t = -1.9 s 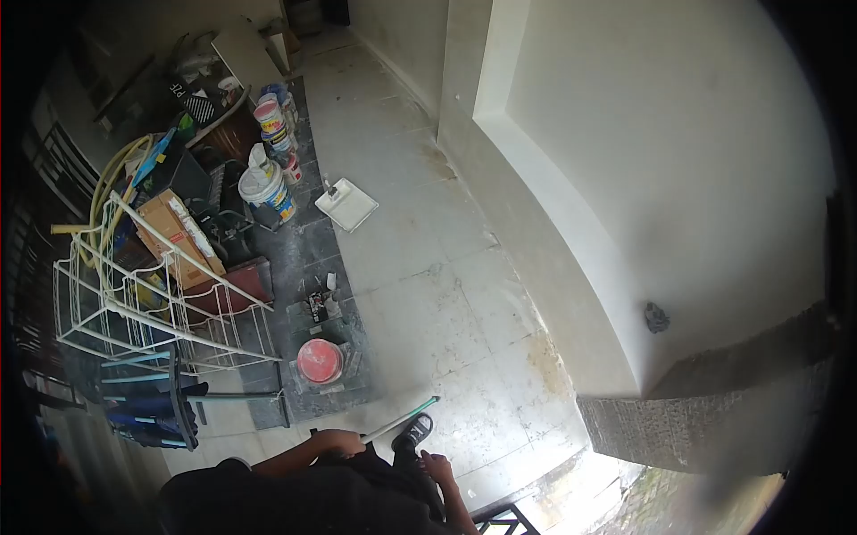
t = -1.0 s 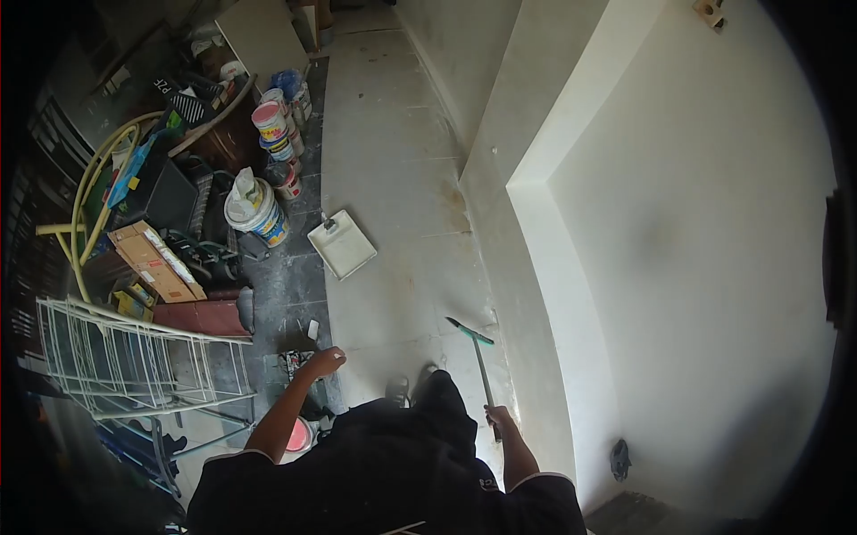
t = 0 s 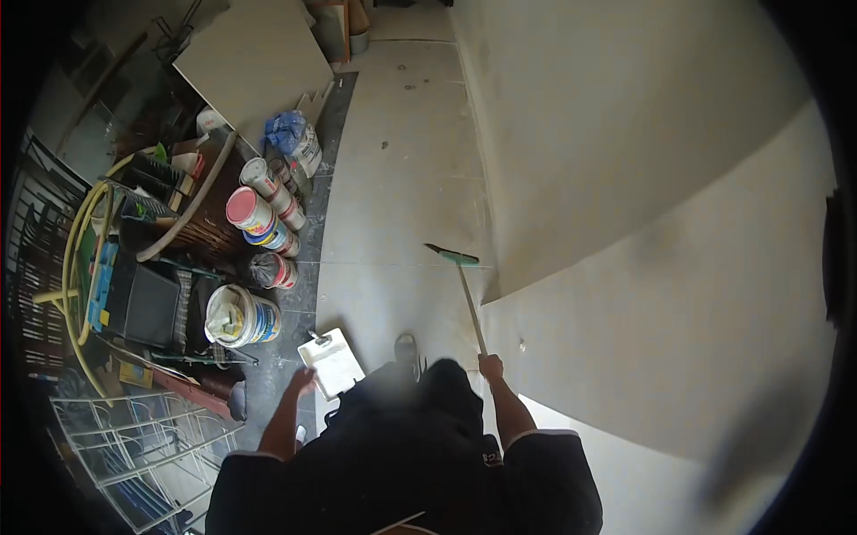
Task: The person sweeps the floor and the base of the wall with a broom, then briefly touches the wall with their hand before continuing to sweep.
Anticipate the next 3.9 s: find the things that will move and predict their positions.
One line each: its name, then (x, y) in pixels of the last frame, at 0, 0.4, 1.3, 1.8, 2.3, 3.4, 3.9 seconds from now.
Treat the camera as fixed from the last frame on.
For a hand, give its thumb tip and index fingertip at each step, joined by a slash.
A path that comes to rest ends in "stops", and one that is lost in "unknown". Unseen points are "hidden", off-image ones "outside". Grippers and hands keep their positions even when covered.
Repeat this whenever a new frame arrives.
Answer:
broom with green head and grey handle: (470, 301) (478, 242) (457, 71) (453, 34) (447, 10) stops
left hand: (315, 368)/(315, 371) (343, 218)/(346, 220) (357, 93)/(358, 97) (380, 47)/(381, 52) (377, 21)/(378, 25) outside outside
right hand: (476, 354)/(487, 361) (482, 283)/(490, 287) (469, 86)/(470, 92) (463, 39)/(469, 44) (453, 14)/(457, 18) (448, 6)/(449, 10) (444, 11)/(445, 15)

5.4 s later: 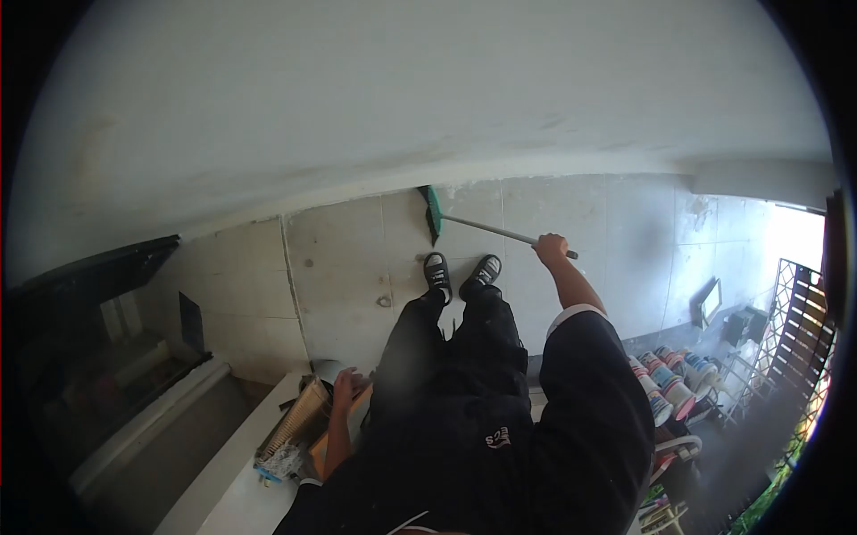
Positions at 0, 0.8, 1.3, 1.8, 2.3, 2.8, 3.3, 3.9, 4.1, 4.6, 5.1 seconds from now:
broom with green head and grey handle: (487, 229) (607, 219) (622, 249) (641, 214) (670, 224) (687, 230) (714, 255) (700, 223) (715, 218) (746, 229) (750, 225)
left hand: (350, 374)/(357, 372) (510, 391)/(509, 394) (556, 384)/(554, 380) (603, 382)/(599, 379) (650, 329)/(645, 327) (648, 378)/(642, 375) (661, 375)/(655, 370) (670, 379)/(666, 376) (694, 351)/(690, 349) (726, 299)/(720, 298) (729, 309)/(722, 309)
right hand: (534, 249)/(545, 248) (639, 239)/(645, 239) (660, 271)/(660, 270) (670, 229)/(672, 227) (696, 241)/(696, 241) (711, 252)/(714, 252) (729, 274)/(729, 274) (715, 234)/(716, 232) (731, 231)/(732, 231) (758, 253)/(757, 256) (759, 249)/(757, 255)

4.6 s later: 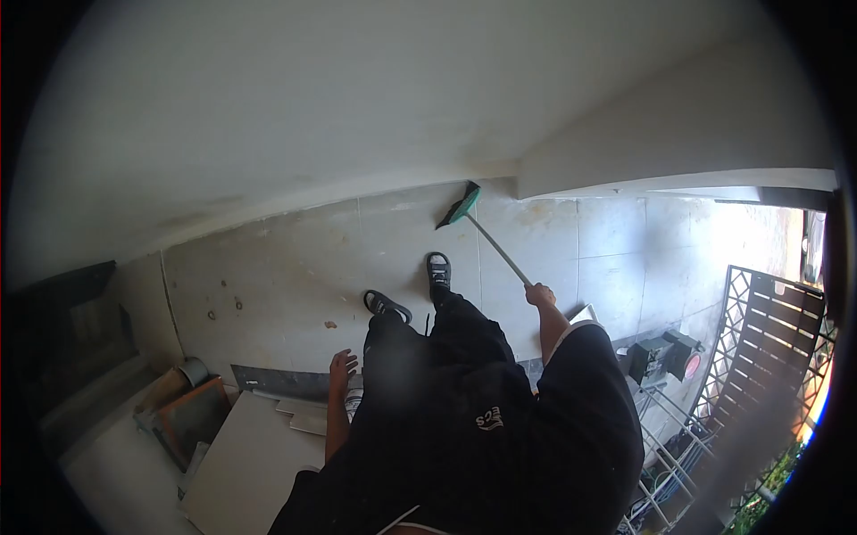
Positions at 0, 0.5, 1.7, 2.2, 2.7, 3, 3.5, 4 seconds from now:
broom with green head and grey handle: (495, 246) (515, 238) (435, 249) (432, 226) (525, 247) (507, 234) (531, 262) (365, 250)
left hand: (345, 355)/(350, 352) (364, 371)/(365, 367) (364, 385)/(370, 382) (374, 413)/(378, 411) (364, 376)/(368, 372) (360, 369)/(365, 367) (361, 371)/(365, 369) (372, 389)/(374, 386)
right hand: (526, 284)/(536, 289) (537, 276)/(545, 286) (482, 276)/(495, 276) (482, 238)/(495, 235) (560, 287)/(570, 297) (540, 273)/(547, 289) (556, 304)/(562, 316) (418, 254)/(427, 250)

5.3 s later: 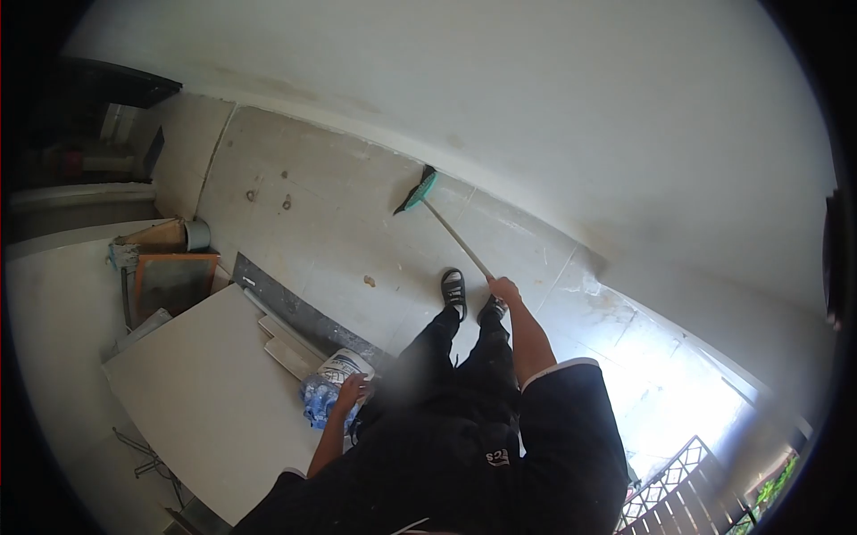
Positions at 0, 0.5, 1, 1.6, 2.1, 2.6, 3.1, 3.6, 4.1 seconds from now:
broom with green head and grey handle: (454, 235) (436, 235) (468, 255) (518, 286) (575, 328) (608, 352) (622, 349) (616, 384) (642, 373)
left hand: (360, 376)/(367, 376) (365, 366)/(371, 365) (362, 373)/(368, 371) (376, 360)/(381, 360) (413, 368)/(415, 365) (491, 399)/(489, 394) (513, 392)/(509, 389) (498, 385)/(495, 382) (548, 392)/(544, 386)
right hand: (485, 281)/(498, 288) (458, 279)/(467, 293) (493, 304)/(495, 326) (541, 336)/(547, 345) (585, 374)/(586, 382) (613, 392)/(609, 401) (614, 388)/(605, 400) (608, 422)/(601, 429) (648, 397)/(649, 400)

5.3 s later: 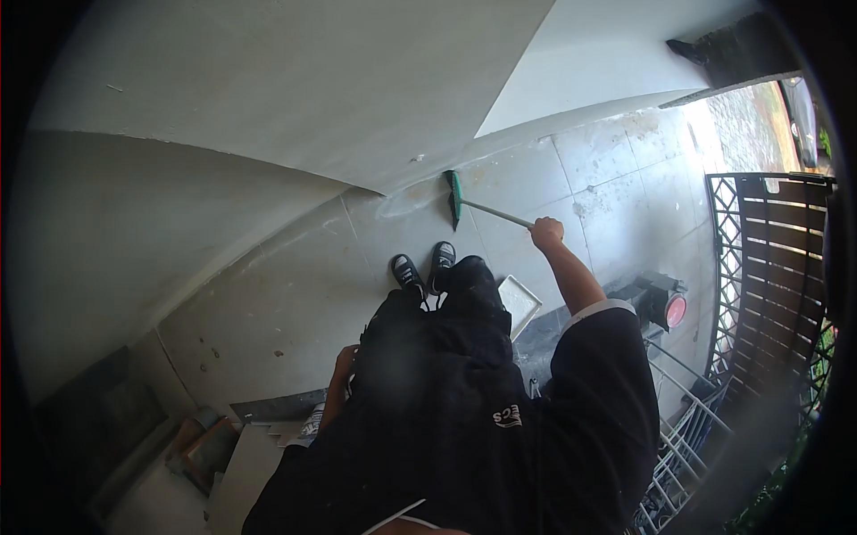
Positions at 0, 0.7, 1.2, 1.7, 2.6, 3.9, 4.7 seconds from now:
broom with green head and grey handle: (495, 213) (576, 223) (667, 183) (652, 133) (666, 174) (663, 181) (662, 197)
left hand: (352, 345)/(357, 344) (442, 275)/(442, 276) (458, 250)/(459, 253) (434, 277)/(434, 279) (415, 271)/(417, 272) (414, 246)/(413, 249) (414, 259)/(415, 263)
right hand: (529, 229)/(540, 230) (617, 269)/(623, 285) (675, 286)/(667, 306) (676, 205)/(674, 222) (692, 250)/(691, 269) (678, 275)/(672, 296) (695, 281)/(693, 299)

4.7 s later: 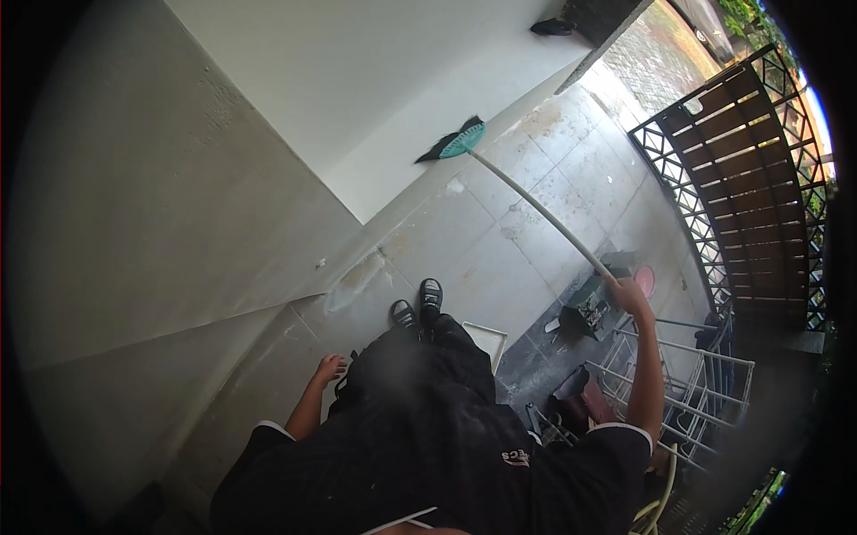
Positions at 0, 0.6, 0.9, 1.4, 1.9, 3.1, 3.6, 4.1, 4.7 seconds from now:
broom with green head and grey handle: (540, 210) (543, 138) (549, 103) (586, 91) (611, 107) (614, 92) (618, 75) (641, 114) (630, 99)
left hand: (339, 355)/(343, 357) (342, 325)/(346, 326) (366, 330)/(369, 331) (455, 250)/(455, 254) (470, 220)/(467, 226) (541, 184)/(538, 188) (554, 203)/(550, 207) (558, 199)/(553, 205) (554, 194)/(550, 199)
right hand: (608, 276)/(617, 292) (589, 201)/(596, 222) (596, 146)/(606, 159) (629, 133)/(635, 149) (654, 153)/(660, 172) (652, 131)/(656, 145) (646, 112)/(648, 124) (678, 157)/(681, 171) (663, 138)/(665, 151)

